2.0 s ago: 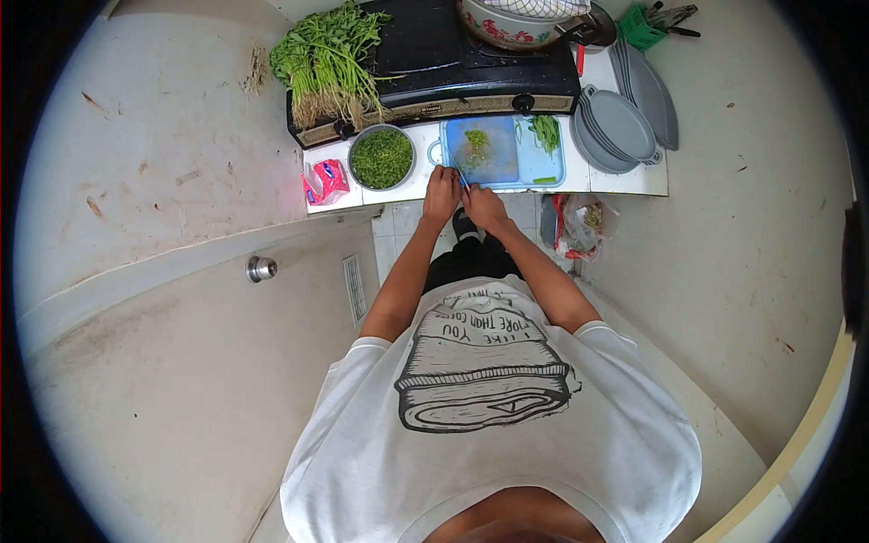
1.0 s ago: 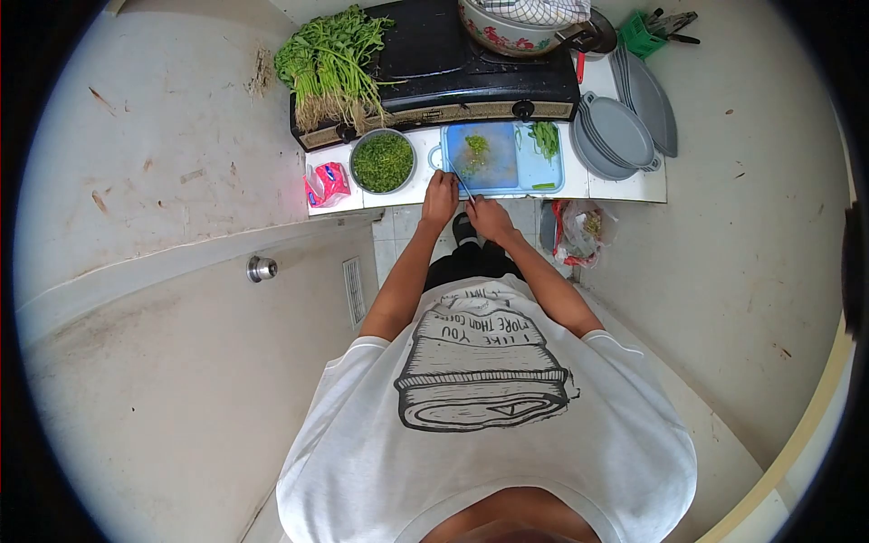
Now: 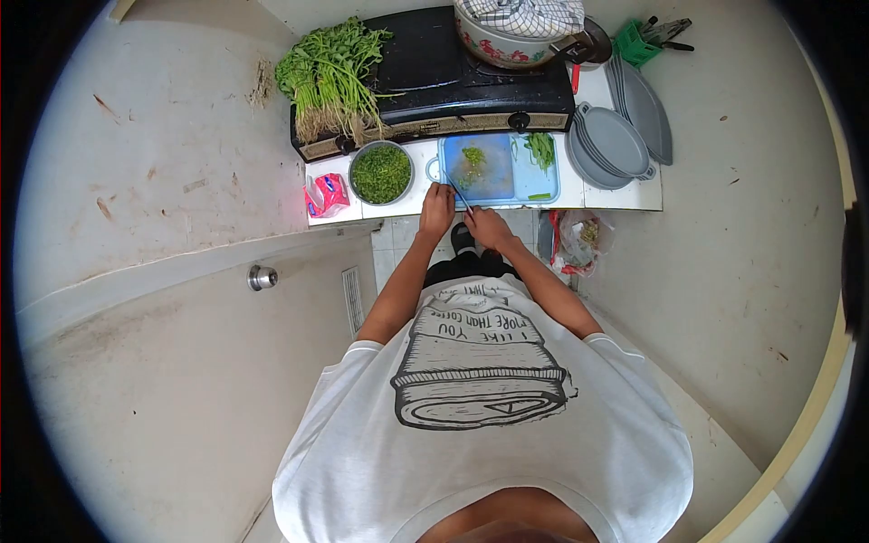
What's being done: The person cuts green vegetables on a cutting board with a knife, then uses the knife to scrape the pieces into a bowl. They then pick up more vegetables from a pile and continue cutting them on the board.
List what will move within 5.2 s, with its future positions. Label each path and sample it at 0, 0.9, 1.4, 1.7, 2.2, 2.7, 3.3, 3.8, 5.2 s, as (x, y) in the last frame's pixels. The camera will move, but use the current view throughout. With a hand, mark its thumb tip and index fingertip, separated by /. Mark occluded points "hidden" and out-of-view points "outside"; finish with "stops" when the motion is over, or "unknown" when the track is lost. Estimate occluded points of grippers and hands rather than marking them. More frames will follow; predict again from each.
kitchen knife with red handle: (462, 198) (461, 197) (460, 196) (459, 197) (470, 194) (478, 180) (492, 181) (493, 190) (493, 175)
left hand: (450, 194)/(450, 190) (450, 195)/(450, 191) (450, 194)/(449, 192) (449, 194)/(449, 192) (448, 189)/(449, 186) (466, 191)/(470, 165) (463, 187)/(489, 166) (470, 171)/(467, 149) (452, 180)/(446, 163)
right hand: (465, 215)/(473, 216) (464, 212)/(472, 214) (464, 211)/(475, 216) (461, 212)/(470, 219) (474, 209)/(486, 213) (484, 195)/(497, 195) (504, 202)/(513, 196) (508, 211)/(520, 212) (504, 186)/(514, 189)

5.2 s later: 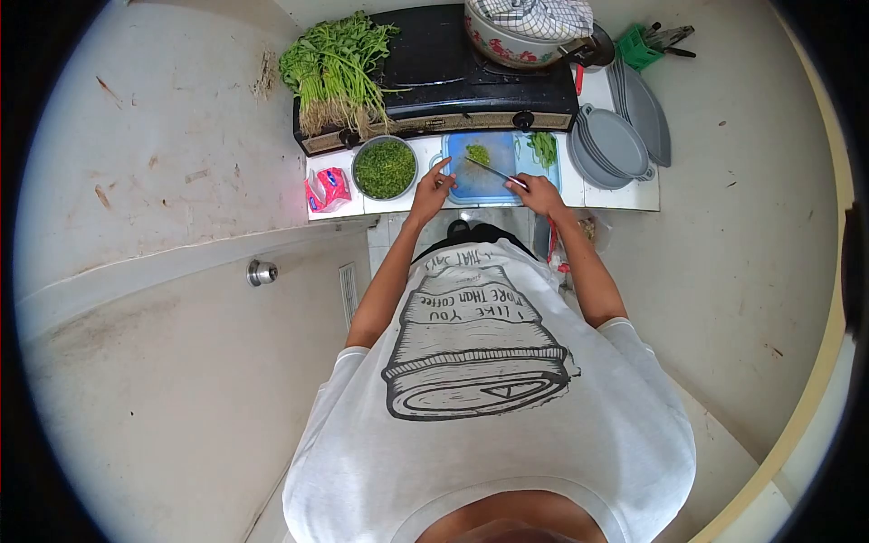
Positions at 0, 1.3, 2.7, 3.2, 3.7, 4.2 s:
kitchen knife with red handle: (497, 172) (575, 211) (492, 186) stops
small bundle of green stalks: hidden (550, 190) (461, 173) (458, 169) (467, 172) (467, 171)
left hand: (457, 177)/(451, 159) (542, 198)/(544, 193) (462, 183)/(463, 171) (459, 178)/(461, 168) (463, 180)/(466, 176) (464, 180)/(465, 175)
right hand: (508, 184)/(517, 187) (583, 231)/(582, 242) (502, 204)/(512, 203) (491, 201)/(501, 204) stops

